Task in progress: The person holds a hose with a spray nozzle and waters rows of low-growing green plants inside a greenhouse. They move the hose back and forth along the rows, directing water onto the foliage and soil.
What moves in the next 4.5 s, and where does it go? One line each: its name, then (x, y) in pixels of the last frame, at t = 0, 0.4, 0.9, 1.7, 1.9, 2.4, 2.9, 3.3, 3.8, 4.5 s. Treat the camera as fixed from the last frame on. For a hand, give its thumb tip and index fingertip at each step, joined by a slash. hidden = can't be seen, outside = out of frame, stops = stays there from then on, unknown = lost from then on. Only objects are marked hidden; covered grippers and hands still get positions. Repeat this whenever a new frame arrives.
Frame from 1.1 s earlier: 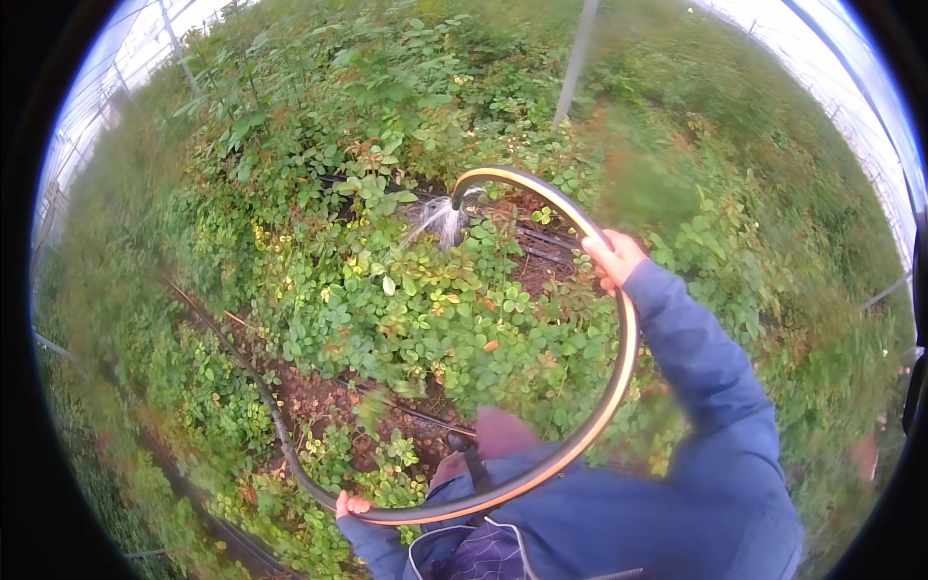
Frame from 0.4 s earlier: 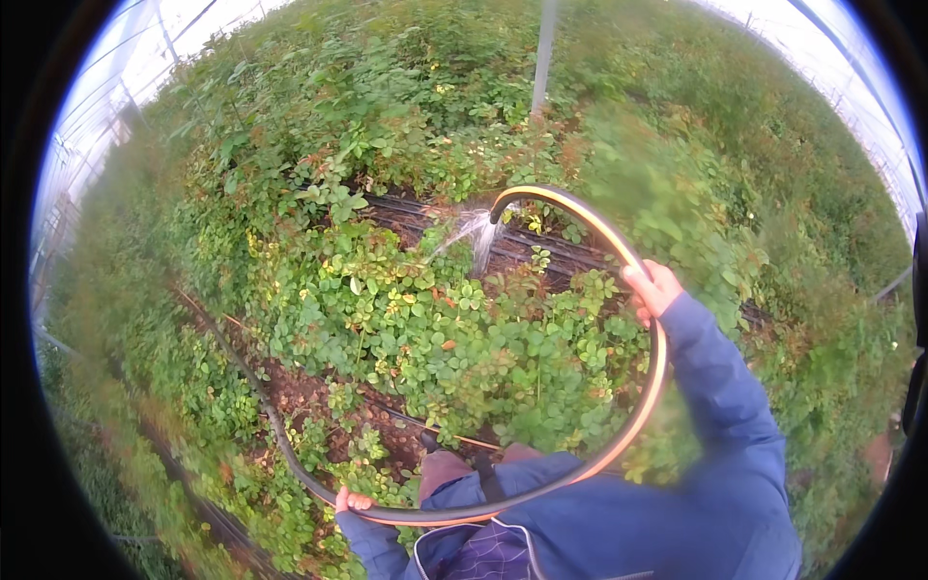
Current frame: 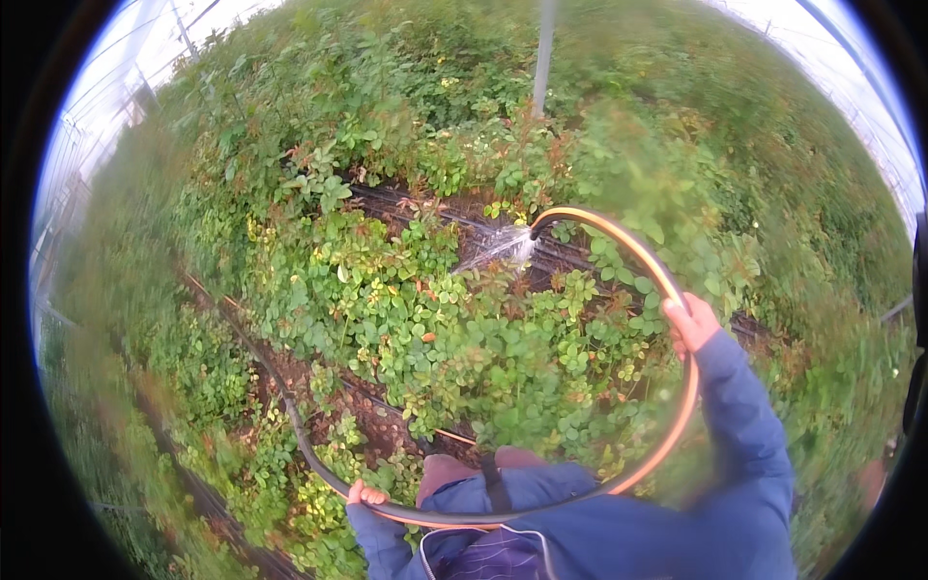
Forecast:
black hose with orange stripe: (652, 461) (660, 437) (571, 322) (426, 227) (439, 237) (558, 296) (671, 353) (719, 388) (687, 419) (724, 475)
left hand: (352, 481)/(357, 496) (357, 480)/(359, 495) (338, 457)/(342, 469) (305, 423)/(311, 433) (307, 420)/(312, 431) (328, 416)/(333, 429) (362, 422)/(370, 437) (386, 439)/(394, 456) (387, 501)/(396, 515) (443, 544)/(453, 558)
right hand: (668, 303)/(668, 309) (655, 298)/(655, 306) (541, 197)/(546, 210) (411, 137)/(416, 147) (420, 135)/(425, 146) (535, 163)/(542, 175) (656, 229)/(656, 240) (710, 271)/(709, 280) (677, 280)/(673, 285) (742, 320)/(738, 320)

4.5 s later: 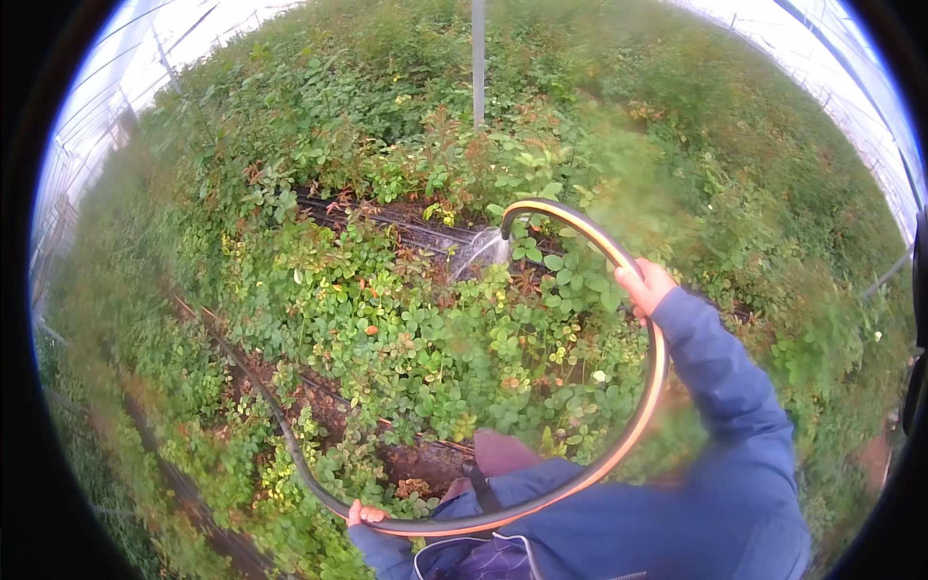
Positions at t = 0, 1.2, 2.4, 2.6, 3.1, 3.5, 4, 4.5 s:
black hose with orange stripe: (624, 445) (713, 393) (797, 438) (787, 411) (767, 363) (774, 363) (790, 390) (801, 426)
left hand: (350, 502)/(358, 517) (464, 497)/(475, 510) (552, 536)/(564, 549) (564, 544)/(579, 556) (615, 544)/(628, 549) (625, 539)/(637, 546) (626, 551)/(636, 558) (632, 570)/(642, 577)
right hand: (619, 272)/(624, 276) (693, 210)/(694, 219) (803, 315)/(800, 324) (780, 292)/(776, 302) (726, 250)/(723, 261) (733, 247)/(729, 257) (763, 271)/(759, 279) (790, 315)/(784, 323)

